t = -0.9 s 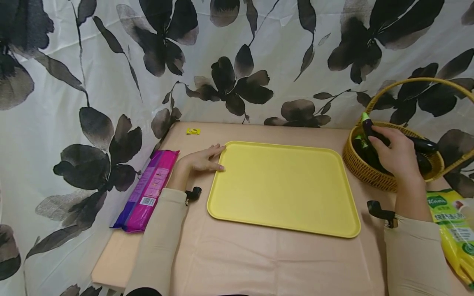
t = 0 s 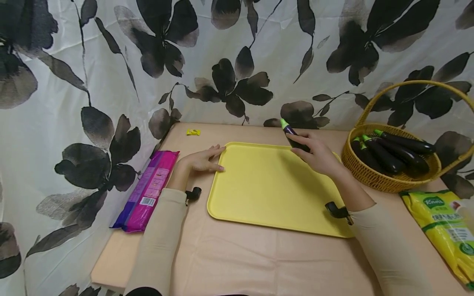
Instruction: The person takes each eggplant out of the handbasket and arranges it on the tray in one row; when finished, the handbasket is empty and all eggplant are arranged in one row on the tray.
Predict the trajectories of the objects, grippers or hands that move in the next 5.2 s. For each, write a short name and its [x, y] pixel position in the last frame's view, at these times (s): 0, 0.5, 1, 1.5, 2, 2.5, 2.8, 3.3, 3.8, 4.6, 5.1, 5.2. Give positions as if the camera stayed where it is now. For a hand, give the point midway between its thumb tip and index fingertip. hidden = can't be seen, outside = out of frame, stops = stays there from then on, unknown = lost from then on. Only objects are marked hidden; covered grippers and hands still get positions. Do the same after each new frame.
small dark purple eggplant: [295, 140] [273, 147] [262, 158] [254, 163] [252, 169] [247, 168] [245, 170] [240, 171] [236, 172] stops
right hand: [289, 142] [268, 146] [259, 158] [249, 165] [242, 167] [239, 165] [237, 165] [232, 165] [232, 165] [273, 142] [325, 130] [331, 129]

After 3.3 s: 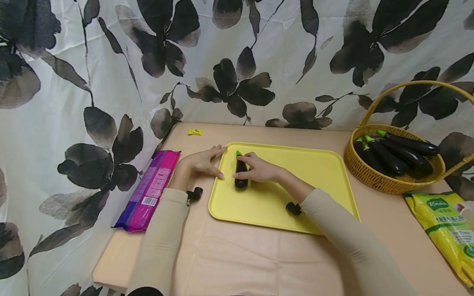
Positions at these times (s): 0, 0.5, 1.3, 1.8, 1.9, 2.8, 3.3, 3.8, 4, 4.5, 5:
dark purple eggplant: [387, 156] [387, 156] [387, 156] [387, 156] [387, 156] [387, 156] [384, 147] stops
right hand: [234, 166] [234, 166] [275, 143] [328, 131] [334, 130] [378, 134] [379, 141] [380, 144] [380, 145] [382, 148] [389, 140]

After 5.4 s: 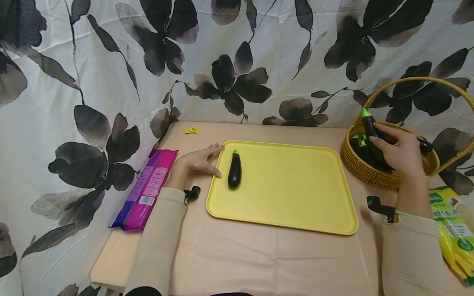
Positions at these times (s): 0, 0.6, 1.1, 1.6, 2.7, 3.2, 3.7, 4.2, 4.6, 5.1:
dark purple eggplant: [373, 136] [348, 137] [325, 143] [304, 147] [270, 162] [261, 168] [255, 170] [252, 169] stops
right hand: [374, 127] [348, 128] [320, 135] [299, 141] [262, 160] [253, 167] [246, 168] [241, 166] [240, 166] [244, 161]

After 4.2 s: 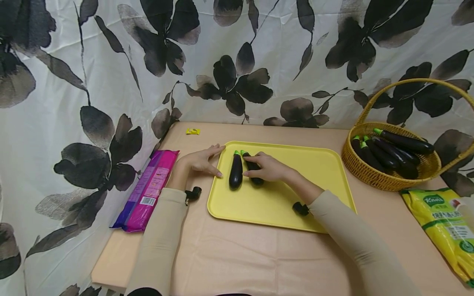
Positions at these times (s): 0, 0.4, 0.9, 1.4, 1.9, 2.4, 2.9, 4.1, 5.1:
right hand: [243, 166] [242, 166] [246, 160] [288, 129] [344, 119] [373, 127] [381, 140] [374, 153] [377, 153]

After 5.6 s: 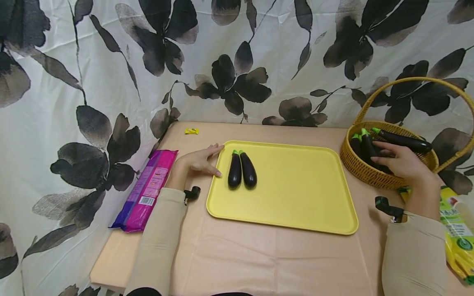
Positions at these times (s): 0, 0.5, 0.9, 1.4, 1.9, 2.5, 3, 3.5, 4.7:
dark purple eggplant: [372, 150] [374, 141] [367, 135] [346, 133] [322, 137] [300, 145] [281, 151] [269, 161] [264, 168]
right hand: [374, 149] [376, 138] [367, 129] [346, 129] [320, 135] [297, 145] [277, 154] [264, 163] [257, 170]

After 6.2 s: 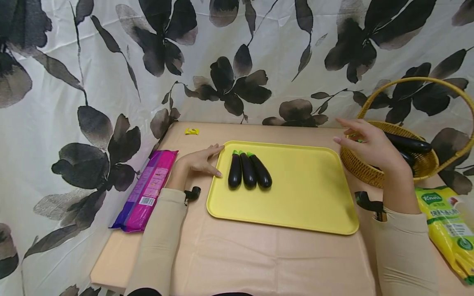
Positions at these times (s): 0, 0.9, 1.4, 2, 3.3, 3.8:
dark purple eggplant: [386, 154] [386, 154] [386, 154] [379, 145] [377, 149] [364, 132]
right hand: [336, 129] [376, 132] [385, 143] [381, 149] [383, 141] [370, 130]

